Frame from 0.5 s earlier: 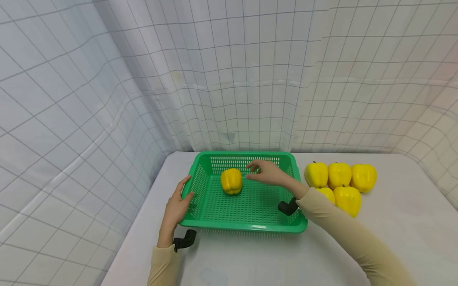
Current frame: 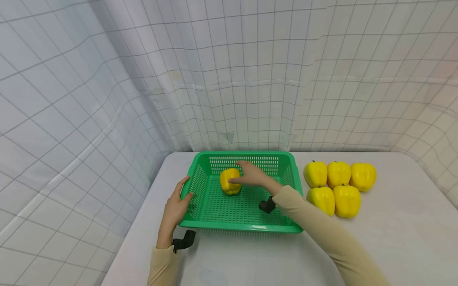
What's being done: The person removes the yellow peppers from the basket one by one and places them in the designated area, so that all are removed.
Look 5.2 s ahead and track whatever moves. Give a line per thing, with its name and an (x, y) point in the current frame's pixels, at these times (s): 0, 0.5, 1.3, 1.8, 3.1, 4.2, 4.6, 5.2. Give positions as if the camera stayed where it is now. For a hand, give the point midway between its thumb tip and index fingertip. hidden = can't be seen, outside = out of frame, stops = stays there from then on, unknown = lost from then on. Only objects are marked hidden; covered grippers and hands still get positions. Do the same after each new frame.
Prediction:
yellow bell pepper: (230, 181) (230, 181) (233, 185) (241, 191) (255, 187) (283, 172) (307, 175) (354, 183)
right hand: (225, 171) (221, 173) (223, 182) (230, 188) (244, 185) (276, 168) (302, 170) (348, 178)

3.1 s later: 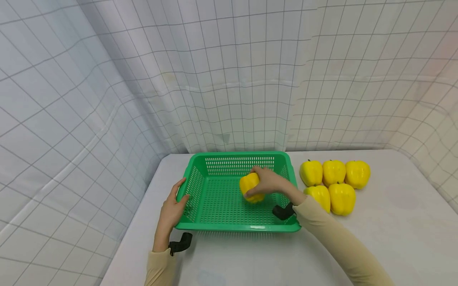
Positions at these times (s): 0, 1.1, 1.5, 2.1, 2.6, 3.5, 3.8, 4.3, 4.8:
yellow bell pepper: (252, 188) (279, 172) (303, 174) (348, 181) (369, 188) (370, 199) (369, 200) (368, 199) hidden
right hand: (241, 186) (272, 168) (297, 169) (343, 176) (362, 181) (366, 194) stops

